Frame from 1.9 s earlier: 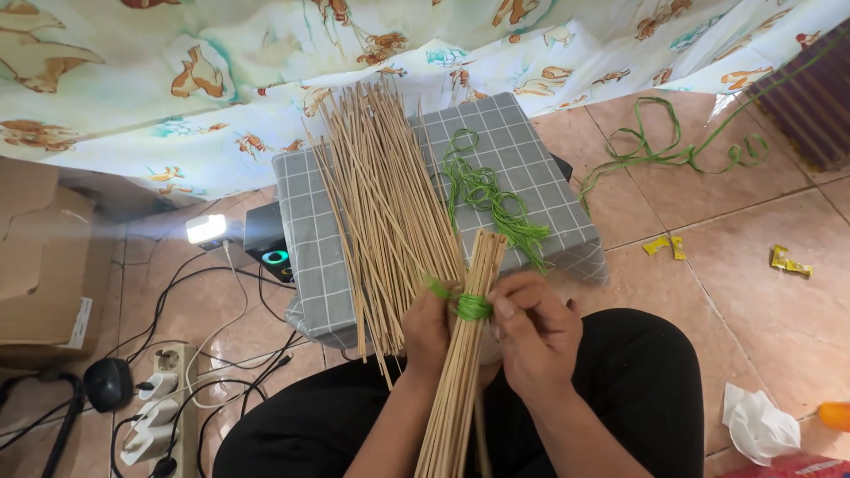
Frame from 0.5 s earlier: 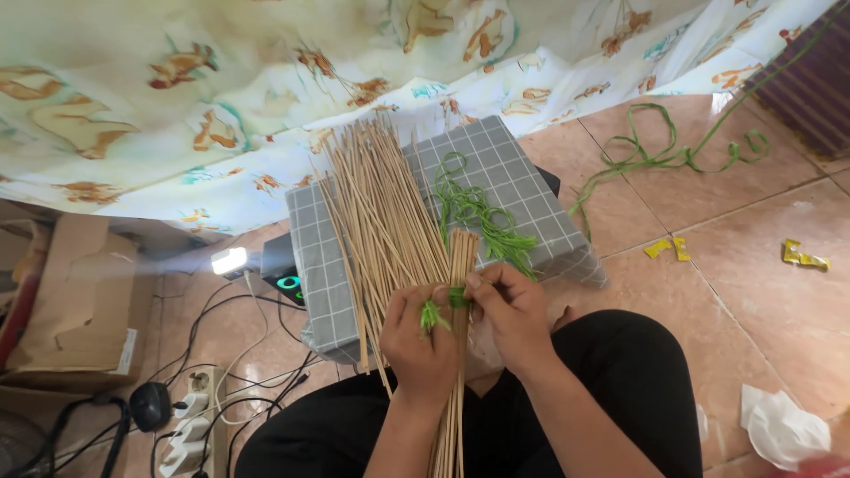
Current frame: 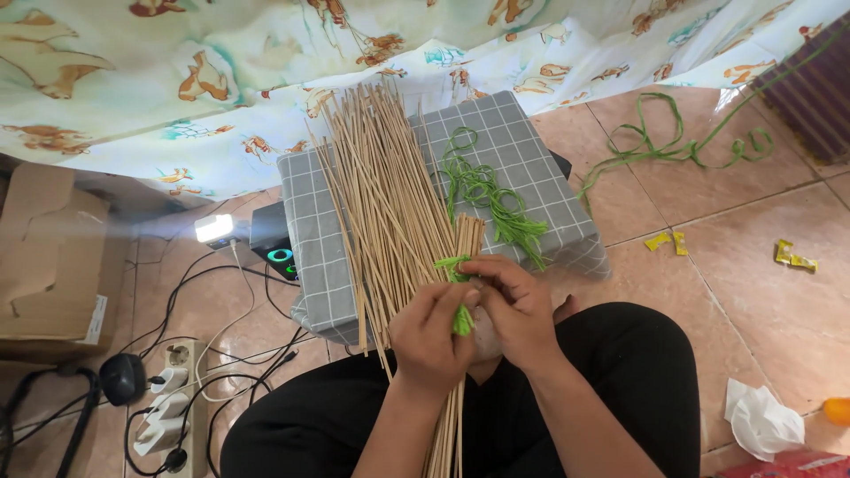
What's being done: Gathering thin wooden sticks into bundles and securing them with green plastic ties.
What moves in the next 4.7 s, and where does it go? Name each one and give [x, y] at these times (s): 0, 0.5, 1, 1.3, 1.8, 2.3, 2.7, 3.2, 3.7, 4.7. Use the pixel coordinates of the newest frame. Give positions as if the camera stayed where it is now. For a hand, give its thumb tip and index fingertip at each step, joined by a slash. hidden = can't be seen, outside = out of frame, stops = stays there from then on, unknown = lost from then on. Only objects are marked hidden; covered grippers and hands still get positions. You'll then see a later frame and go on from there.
bundle of thin wooden sticks: [454, 352] [449, 347] [448, 351] [446, 355] [444, 346] [436, 353] [434, 346] [440, 363] [440, 354] [419, 343]
green plastic tie: [458, 274] [477, 296] [470, 288] [461, 288] [461, 284] [476, 302] [464, 288] [465, 278] [463, 272] [442, 278]
left hand: [471, 298]/[467, 285] [444, 280]/[454, 257] [430, 266]/[443, 271] [422, 283]/[439, 289] [421, 271]/[437, 277] [424, 291]/[437, 278] [437, 268]/[453, 277] [451, 292]/[460, 282] [450, 292]/[451, 275] [432, 291]/[442, 293]
right hand: [476, 292]/[465, 271] [461, 295]/[452, 269] [464, 302]/[452, 281] [444, 310]/[441, 282] [447, 298]/[446, 286] [450, 296]/[442, 293] [445, 300]/[443, 289] [468, 262]/[466, 278] [461, 268]/[461, 268] [458, 299]/[453, 285]

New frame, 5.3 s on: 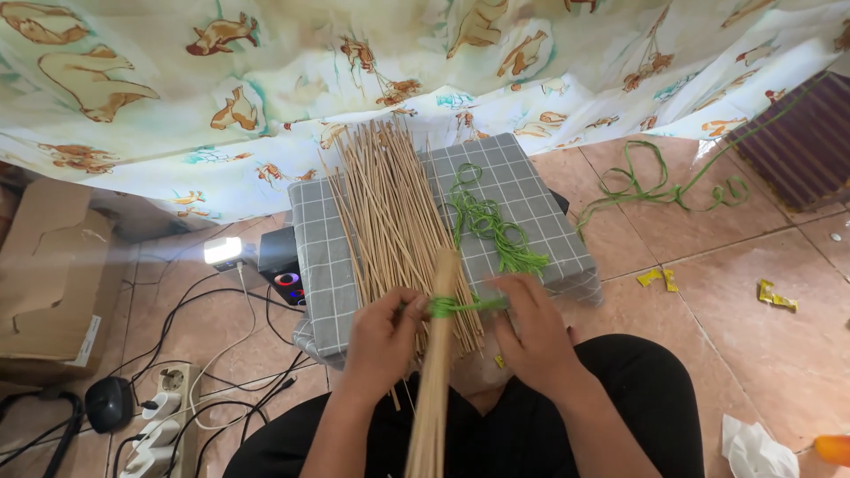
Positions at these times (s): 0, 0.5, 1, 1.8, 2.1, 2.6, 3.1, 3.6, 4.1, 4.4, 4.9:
bundle of thin wooden sticks: [434, 372] [509, 370] [617, 209] [523, 197] [526, 215] stops
green plastic tie: [445, 307] [590, 240] [693, 309] [583, 282] [549, 274] stops
left hand: [420, 306]/[425, 306] [403, 321]/[402, 268] [358, 293]/[351, 282] [384, 283]/[352, 277] [384, 274]/[359, 264] [382, 266]/[369, 268] [396, 258]/[373, 260] [378, 261]/[360, 258] [368, 252]/[369, 261] [370, 255]/[366, 261] [392, 269]/[364, 265]
right hand: [498, 324]/[489, 294] [583, 274]/[571, 256] [668, 314]/[686, 279] [528, 254]/[553, 230] [450, 289]/[466, 260] [416, 316]/[413, 294] [414, 317]/[416, 291] [407, 324]/[406, 293] [403, 326]/[408, 292] [406, 321]/[410, 290] [411, 325]/[409, 297]

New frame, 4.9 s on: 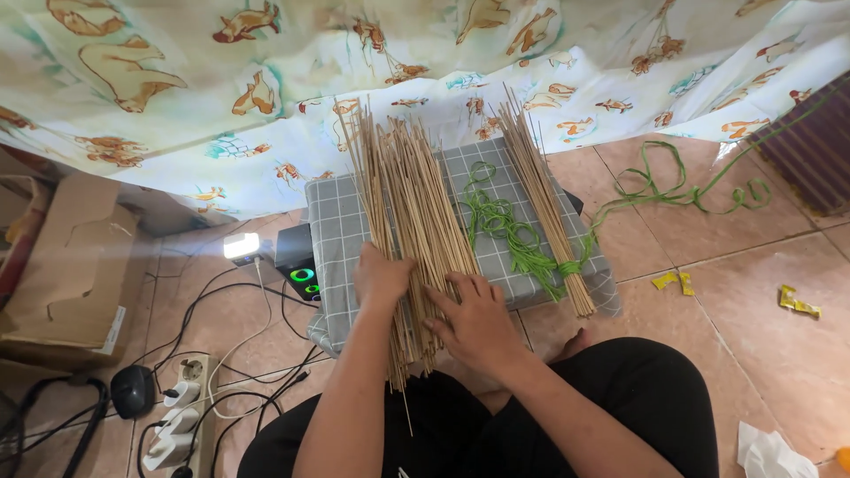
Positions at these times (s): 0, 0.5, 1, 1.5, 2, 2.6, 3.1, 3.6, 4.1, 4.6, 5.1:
bundle of thin wooden sticks: [381, 246] [378, 252] [386, 251] [359, 196] [360, 192] [297, 188] [313, 179] [283, 191] [314, 204] [335, 197] [273, 232]
left hand: [409, 262]/[381, 257] [394, 248]/[388, 255] [398, 252]/[399, 256] [391, 214]/[390, 221] [385, 225]/[373, 257] [364, 235]/[363, 228] [362, 237]/[367, 232] [357, 245]/[363, 234] [385, 252]/[401, 252] [409, 254]/[420, 241] [354, 249]/[373, 244]
right hand: [429, 317]/[426, 289] [434, 310]/[430, 287] [430, 315]/[428, 286] [427, 318]/[429, 287] [426, 321]/[428, 286] [452, 292]/[463, 264] [465, 308]/[467, 261] [487, 282]/[484, 263] [493, 294]/[488, 271] [458, 314]/[449, 289] [453, 315]/[442, 283]

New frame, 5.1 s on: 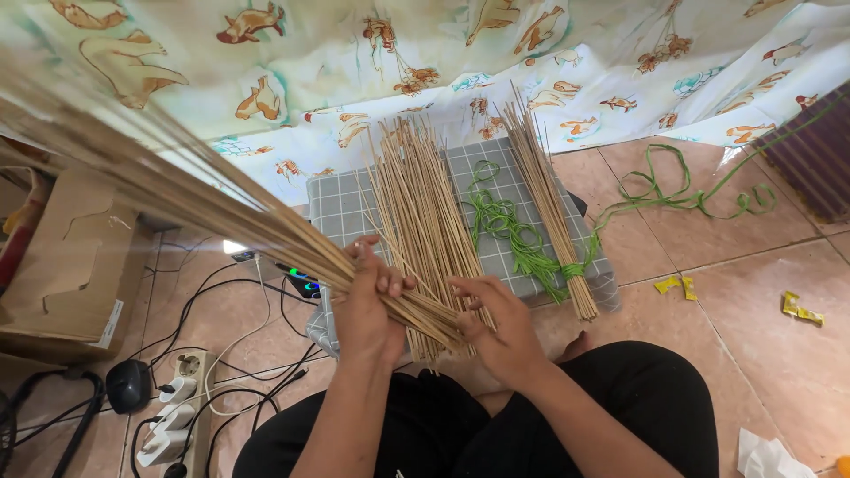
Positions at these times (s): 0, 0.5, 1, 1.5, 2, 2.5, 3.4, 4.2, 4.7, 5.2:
bundle of thin wooden sticks: [272, 226] [265, 208] [249, 211] [321, 171] [317, 192] [338, 201] [312, 208] [285, 161] [299, 156] [323, 160]
thin wooden stick: hidden hidden [430, 296] [442, 285] [441, 237] [418, 278] hidden hidden hidden hidden
left hand: [355, 244]/[375, 239] [380, 254]/[392, 267] [367, 248]/[379, 253] [368, 234]/[367, 247] [392, 257]/[401, 260] [422, 268]/[409, 241] [411, 270]/[413, 265] [366, 249]/[370, 238] [369, 245]/[376, 236] [375, 243]/[381, 235]
right hand: [455, 313]/[444, 281] [442, 327]/[437, 293] [471, 286]/[464, 268] [481, 329]/[466, 296] [489, 315]/[482, 290] [470, 354]/[461, 329] [461, 317]/[453, 304] [500, 309]/[498, 276] [493, 303]/[499, 269] [511, 300]/[507, 269]

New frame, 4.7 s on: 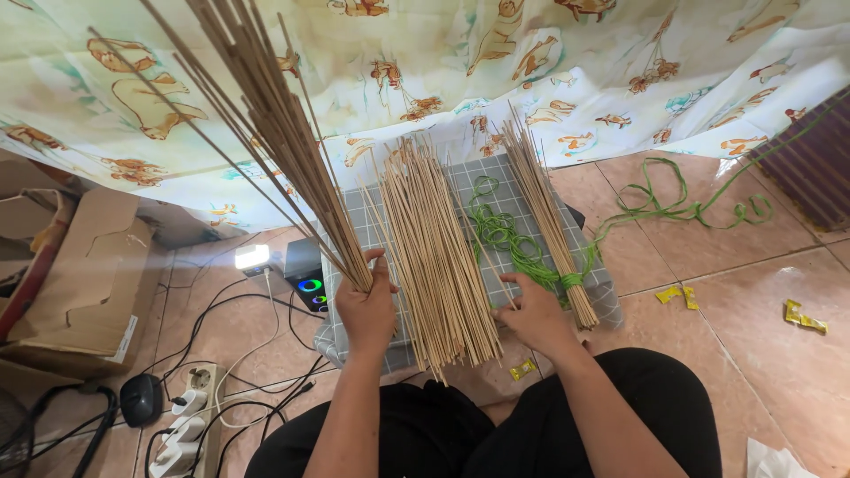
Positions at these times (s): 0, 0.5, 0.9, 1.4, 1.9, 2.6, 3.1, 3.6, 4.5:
bundle of thin wooden sticks: [312, 179] [335, 183] [313, 193] [321, 219] [303, 239] [255, 218] [288, 201] [304, 227] [228, 224]
thin wooden stick: [499, 276] [494, 273] [500, 253] [445, 276] hidden hidden hidden hidden hidden
thin wooden stick: hidden hidden hidden hidden hidden hidden [499, 270] [413, 254] hidden
left hand: [377, 261]/[383, 252] [383, 258]/[388, 251] [380, 267]/[390, 282] [410, 272]/[424, 256] [406, 276]/[421, 267] [379, 261]/[376, 261] [376, 259]/[383, 255] [396, 274]/[406, 260] [372, 256]/[374, 248]
right hand: [495, 315]/[501, 283] [513, 312]/[509, 282] [525, 299]/[523, 285] [499, 333]/[482, 305] [457, 330]/[448, 296] [497, 340]/[498, 309] [524, 314]/[521, 306] [531, 334]/[517, 324] [509, 249]/[509, 238]

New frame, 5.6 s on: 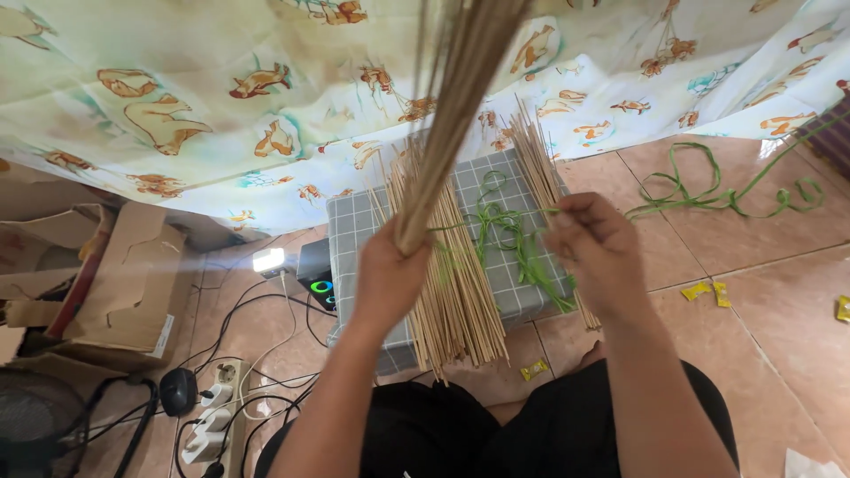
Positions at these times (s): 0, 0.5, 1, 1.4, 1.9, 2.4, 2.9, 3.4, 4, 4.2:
bundle of thin wooden sticks: [438, 153] [324, 167] [377, 177] [472, 198] [295, 244] [321, 246] [356, 266] [236, 424] outside [456, 409]
green plastic tie: [511, 216] [579, 236] [429, 284] [461, 338] [526, 311] [501, 467] [482, 425] [467, 403] [443, 370] [461, 338]
left hand: [424, 234]/[421, 224] [330, 260]/[328, 261] [336, 299]/[343, 289] [410, 328]/[414, 322] [368, 288]/[388, 309] [421, 325]/[428, 354] [419, 364]/[322, 313] [442, 440]/[431, 429] outside/[501, 468] [459, 449]/[474, 432]
right hand: [563, 219]/[560, 209] [819, 228]/[809, 240] [813, 377]/[809, 372] [475, 365]/[463, 334] [511, 325]/[519, 296] [454, 433]/[446, 416] [496, 394]/[506, 405] [479, 457]/[480, 431] [499, 412]/[480, 391] [508, 443]/[489, 418]

